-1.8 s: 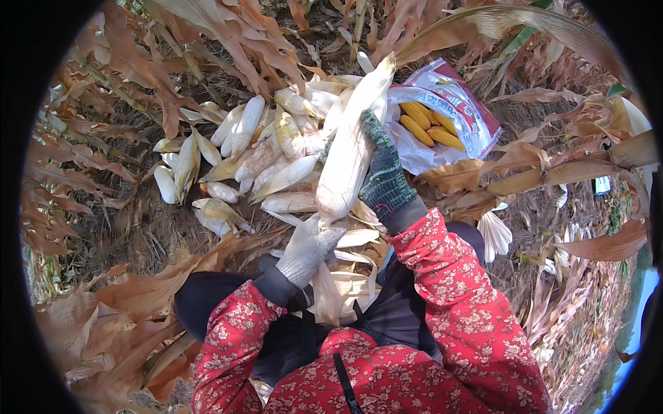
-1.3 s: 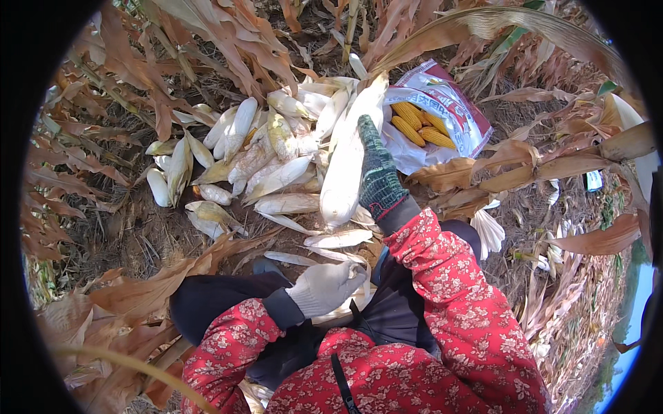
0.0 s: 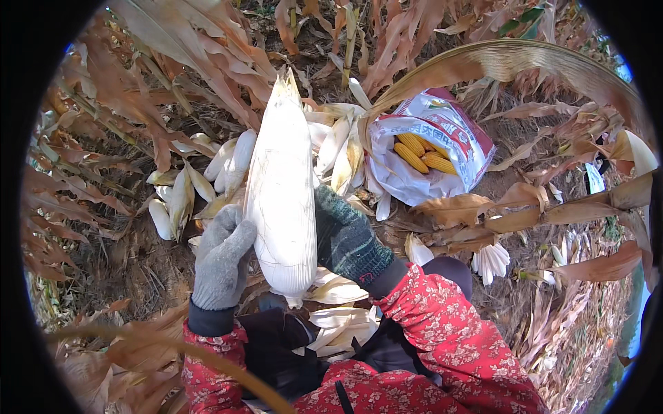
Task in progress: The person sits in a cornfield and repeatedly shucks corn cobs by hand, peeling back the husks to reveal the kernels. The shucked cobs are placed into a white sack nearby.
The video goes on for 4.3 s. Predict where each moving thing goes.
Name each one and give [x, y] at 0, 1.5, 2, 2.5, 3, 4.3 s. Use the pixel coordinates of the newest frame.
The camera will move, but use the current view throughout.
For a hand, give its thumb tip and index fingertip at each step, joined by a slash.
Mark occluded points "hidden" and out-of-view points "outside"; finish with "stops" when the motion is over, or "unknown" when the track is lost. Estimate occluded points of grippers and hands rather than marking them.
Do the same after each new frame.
ear of corn: [283, 191] [279, 213] [270, 224] [306, 207] [339, 183] [338, 197]
pale corn husk leaf: hidden hidden hidden [354, 324] [330, 322] [288, 327]
left hand: [251, 221]/[253, 223] [273, 249]/[274, 216] [246, 221]/[246, 194] [333, 352]/[340, 331] [336, 280]/[316, 252] [357, 361]/[370, 330]
right hand: [328, 185]/[291, 178] [287, 227]/[279, 196] [289, 235]/[278, 200] [313, 204]/[291, 210] [372, 170]/[323, 171] [361, 179]/[325, 183]

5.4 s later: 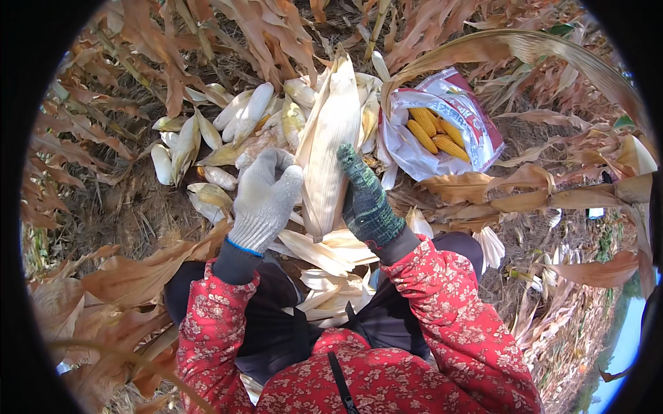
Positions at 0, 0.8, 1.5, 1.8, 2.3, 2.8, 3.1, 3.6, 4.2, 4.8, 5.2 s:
ear of corn: [331, 147] [345, 144] [343, 155] [342, 157] [340, 156] [322, 166] stops
left hand: [295, 169]/[291, 170] [317, 189]/[306, 164] [296, 176]/[296, 174] [290, 176]/[294, 173] [311, 176]/[285, 151] [298, 164]/[288, 150] [298, 164]/[290, 150] [298, 164]/[290, 151] [298, 164]/[289, 152] [301, 165]/[292, 152] [304, 165]/[292, 153]
right hand: [344, 150]/[325, 144] [324, 171]/[333, 144] [356, 153]/[342, 134] [348, 147]/[334, 136] [333, 167]/[339, 138] [319, 188]/[320, 156] stops

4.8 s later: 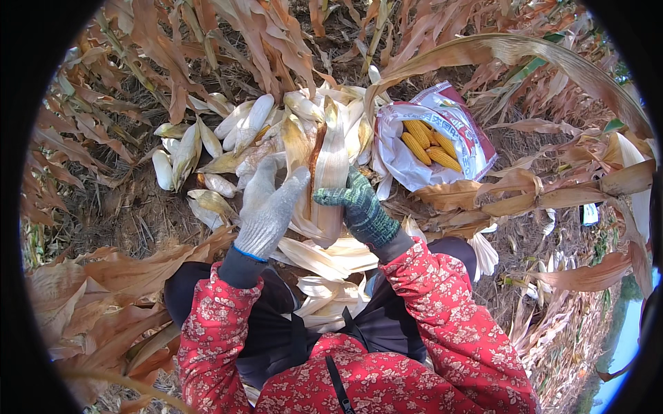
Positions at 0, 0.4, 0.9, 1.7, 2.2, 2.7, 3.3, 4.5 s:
ear of corn: [323, 174] [324, 174] [323, 173] [318, 184] [337, 169] [384, 124] [380, 129] [352, 161]
left hand: [303, 171]/[293, 159] [305, 170]/[294, 160] [292, 163]/[290, 156] [284, 161]/[288, 160] [257, 153]/[269, 145] [147, 152]/[163, 137] [141, 155]/[149, 140] [306, 193]/[296, 170]
right hand: [318, 193]/[319, 166] [318, 193]/[318, 165] [317, 194]/[318, 165] [308, 211]/[310, 173] [324, 184]/[319, 177] [434, 126]/[415, 115] [423, 133]/[413, 122] [352, 156]/[360, 141]

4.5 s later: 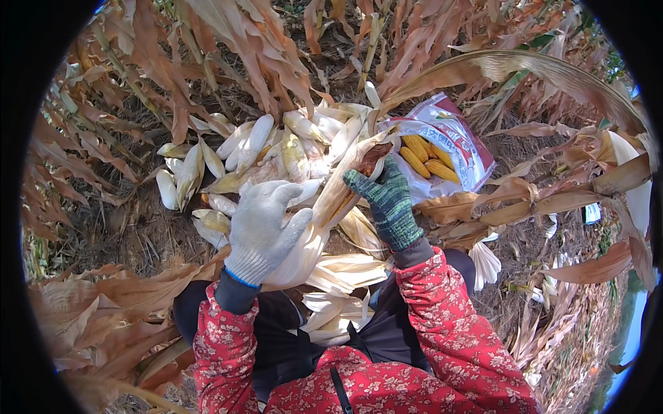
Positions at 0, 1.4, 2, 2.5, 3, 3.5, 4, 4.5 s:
ear of corn: [350, 181] [346, 184] [371, 169] [367, 174] [320, 183] [296, 207] [305, 193] [302, 200]
left hand: [307, 214]/[296, 192] [314, 228]/[306, 204] [325, 228]/[321, 199] [310, 218]/[305, 192] [317, 197]/[298, 166] [271, 174]/[281, 176] [268, 168]/[284, 165] [275, 168]/[288, 170]
right hand: [349, 177]/[357, 161] [349, 177]/[359, 161] [412, 149]/[398, 136] [368, 179]/[356, 160] [311, 222]/[337, 176] [292, 243]/[307, 205] [297, 238]/[316, 199] [294, 247]/[311, 205]

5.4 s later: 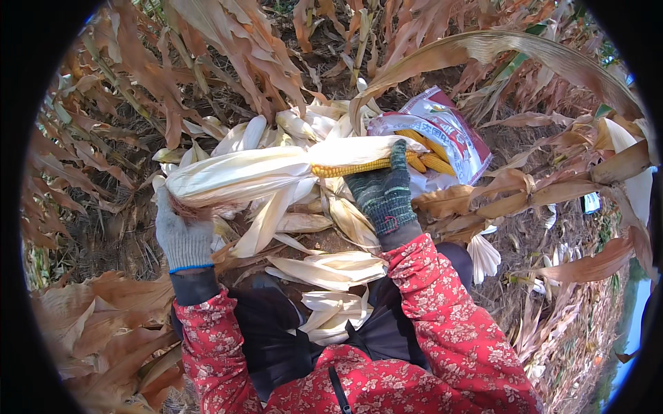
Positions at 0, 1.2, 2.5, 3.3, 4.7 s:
ear of corn: [360, 155] [363, 168] [292, 212] [301, 215] [333, 205]
left hand: [164, 185]/[177, 170] [298, 209]/[293, 194] [247, 171]/[270, 173] [237, 178]/[249, 186] [297, 195]/[290, 178]
right hand: [405, 144]/[375, 138] [381, 163]/[372, 141] [298, 256]/[301, 211] [290, 251]/[293, 202] [319, 204]/[329, 175]

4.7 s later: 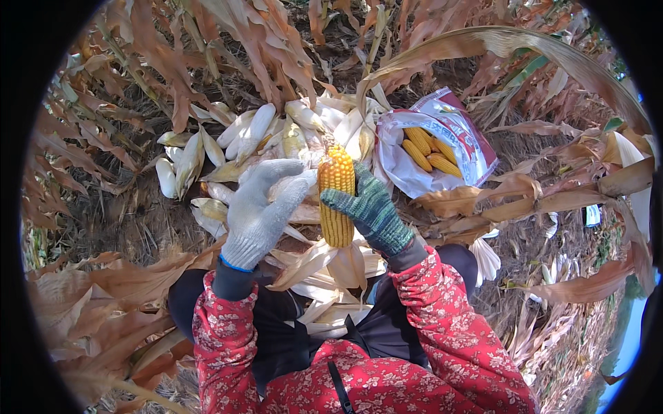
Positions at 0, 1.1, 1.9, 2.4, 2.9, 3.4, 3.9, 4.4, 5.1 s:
ear of corn: [337, 197] [326, 211] [329, 213] [376, 178] [370, 195] [375, 192] hidden hidden hidden
bunch of pale corn husks: hidden hidden hidden [332, 281] [330, 302] [311, 261] [286, 201] [302, 207] [185, 253]
left hand: [301, 185]/[294, 167] [278, 168]/[284, 171] [264, 166]/[273, 161] [369, 247]/[364, 221] [357, 270]/[355, 260] [300, 225]/[286, 202] [246, 169]/[240, 154] [248, 169]/[256, 163] [179, 322]/[151, 297]
right hand: [323, 195]/[334, 167] [314, 211]/[316, 186] [324, 199]/[320, 176] [405, 148]/[379, 143] [367, 173]/[354, 176] [407, 173]/[392, 171] [415, 133]/[399, 131] [336, 184]/[337, 172] [376, 143]/[375, 126]

